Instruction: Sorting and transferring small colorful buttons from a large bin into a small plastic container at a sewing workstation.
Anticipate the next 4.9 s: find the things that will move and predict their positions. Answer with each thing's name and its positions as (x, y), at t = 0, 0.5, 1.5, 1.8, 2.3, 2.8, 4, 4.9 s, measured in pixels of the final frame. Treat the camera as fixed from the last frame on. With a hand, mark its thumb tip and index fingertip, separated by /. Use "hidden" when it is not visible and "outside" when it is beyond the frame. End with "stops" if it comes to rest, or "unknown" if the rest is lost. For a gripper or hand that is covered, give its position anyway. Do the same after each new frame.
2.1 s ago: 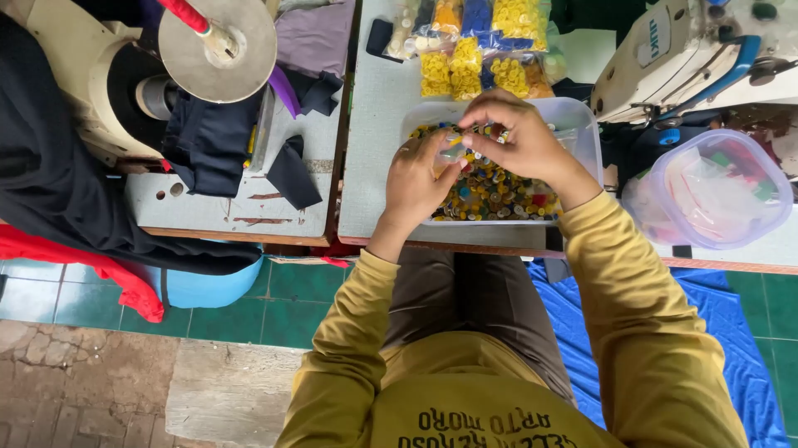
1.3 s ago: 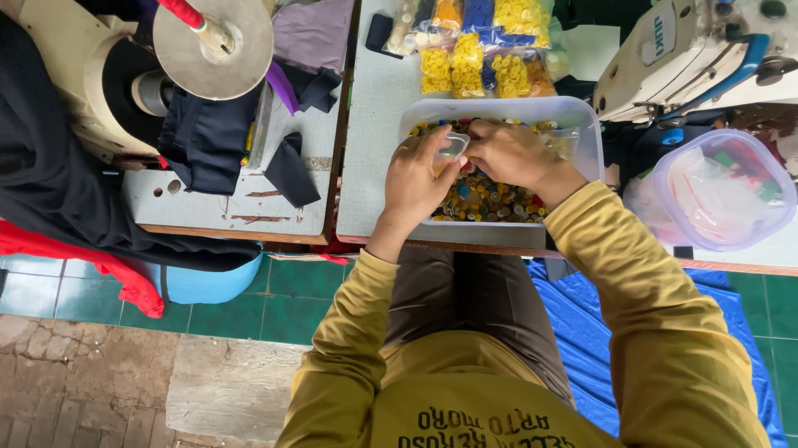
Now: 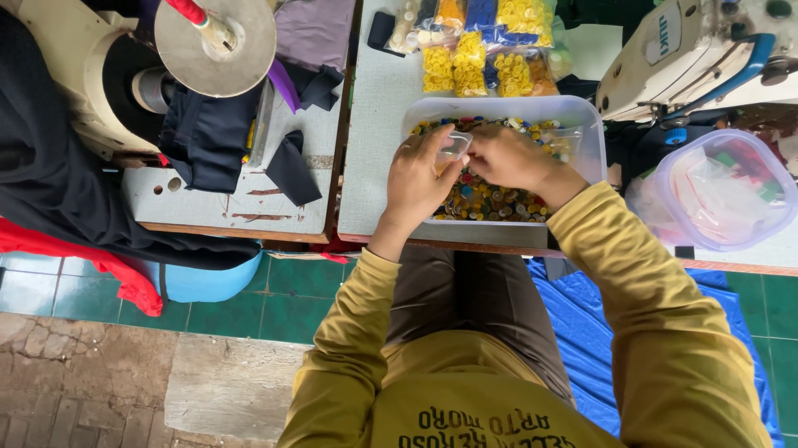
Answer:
right hand: (466, 155)/(461, 158) (459, 137)/(455, 133) (481, 148)/(473, 151) (469, 160)/(467, 155) (483, 126)/(477, 123) (481, 128)/(465, 132) (487, 155)/(484, 149) (487, 147)/(476, 150)

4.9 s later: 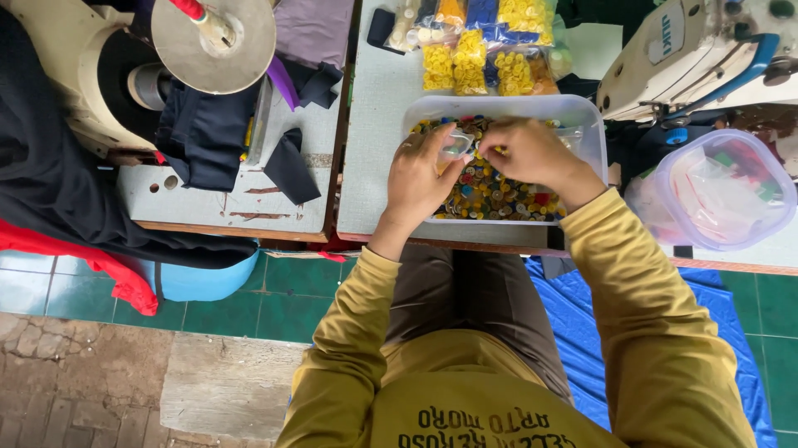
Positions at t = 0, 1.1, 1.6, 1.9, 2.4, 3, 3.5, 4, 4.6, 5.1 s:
right hand: (487, 147)/(476, 149) (466, 133)/(463, 122) (486, 165)/(481, 159) (484, 166)/(483, 161) (487, 173)/(489, 162) (479, 137)/(479, 131) (483, 140)/(482, 132) (496, 155)/(500, 145) (488, 147)/(491, 137) (490, 130)/(485, 125)

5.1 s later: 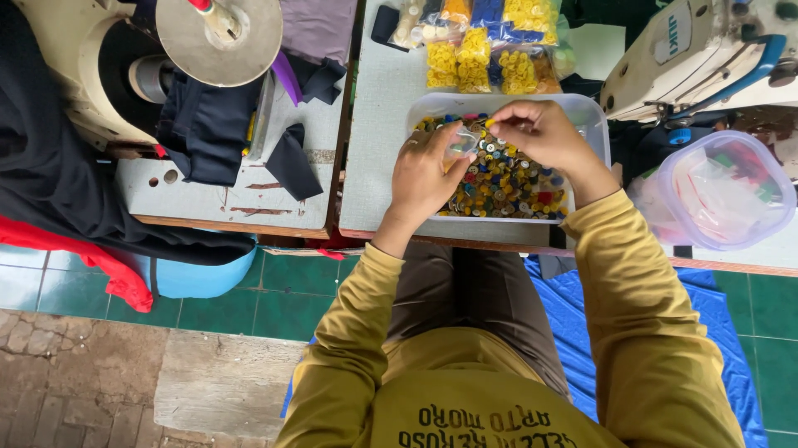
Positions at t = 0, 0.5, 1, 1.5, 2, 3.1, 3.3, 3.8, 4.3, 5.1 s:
right hand: (493, 129)/(488, 124) (505, 120)/(501, 116) (507, 143)/(511, 136) (495, 133)/(493, 134) (492, 138)/(493, 134) (499, 143)/(494, 139) (499, 150)/(495, 141) (505, 143)/(501, 135) (507, 142)/(502, 134) (493, 130)/(493, 121)

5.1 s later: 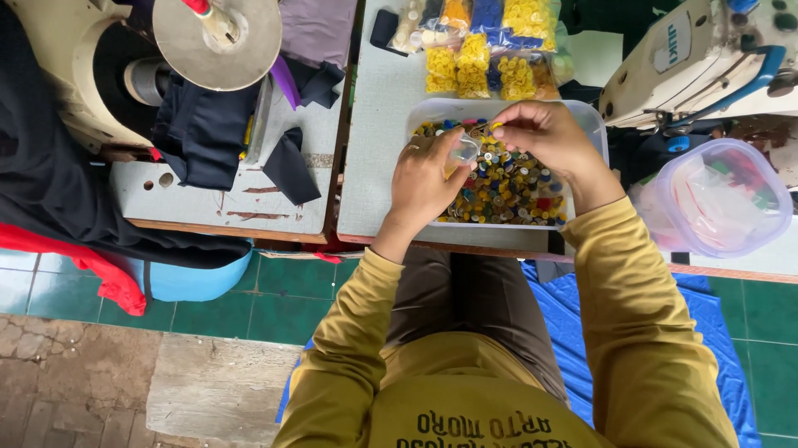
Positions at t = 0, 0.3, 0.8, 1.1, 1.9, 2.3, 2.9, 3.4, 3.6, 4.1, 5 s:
yellow button: (495, 126) (475, 133) (466, 152) hidden hidden hidden hidden hidden hidden hidden hidden
right hand: (493, 135)/(493, 126) (471, 143)/(469, 131) (474, 148)/(461, 149) (482, 141)/(465, 138) (493, 143)/(491, 135) (488, 149)/(488, 141) (493, 138)/(489, 134) (472, 134)/(465, 125) (489, 146)/(485, 143) (503, 137)/(498, 131) (501, 138)/(497, 135)

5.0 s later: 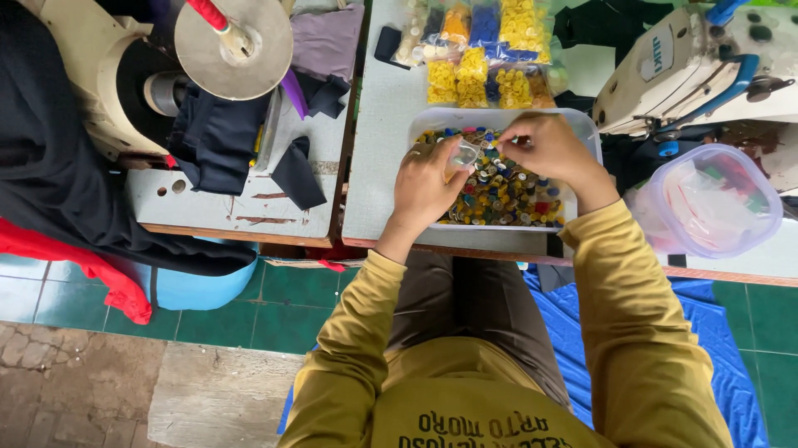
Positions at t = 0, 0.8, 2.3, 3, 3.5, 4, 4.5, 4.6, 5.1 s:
right hand: (500, 145)/(496, 143) (480, 144)/(471, 145) (488, 156)/(482, 153) (489, 168)/(483, 169) (489, 157)/(488, 157) (488, 144)/(484, 141) (464, 157)/(460, 165) (463, 150)/(450, 159) (475, 154)/(475, 155)

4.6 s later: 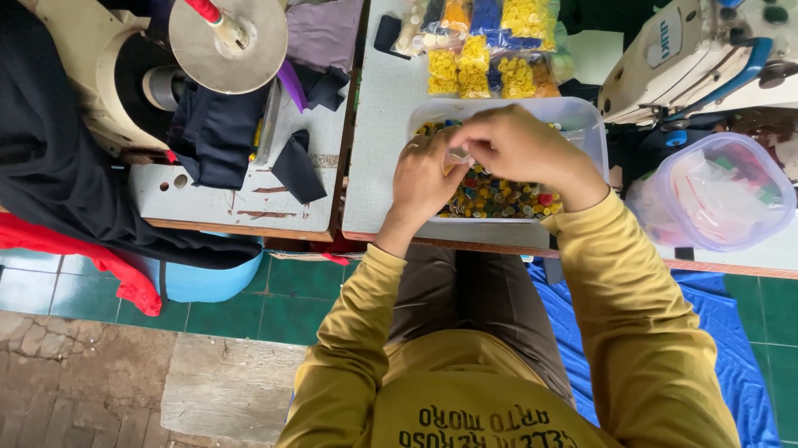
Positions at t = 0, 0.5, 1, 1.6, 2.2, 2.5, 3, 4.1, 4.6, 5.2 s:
right hand: (464, 143)/(450, 152) (478, 146)/(477, 146) (475, 143)/(475, 142) (473, 151)/(480, 152) (478, 142)/(474, 143) (483, 123)/(476, 121) (483, 125)/(470, 122) (470, 147)/(470, 143) (467, 151)/(471, 147) (474, 135)/(471, 137)

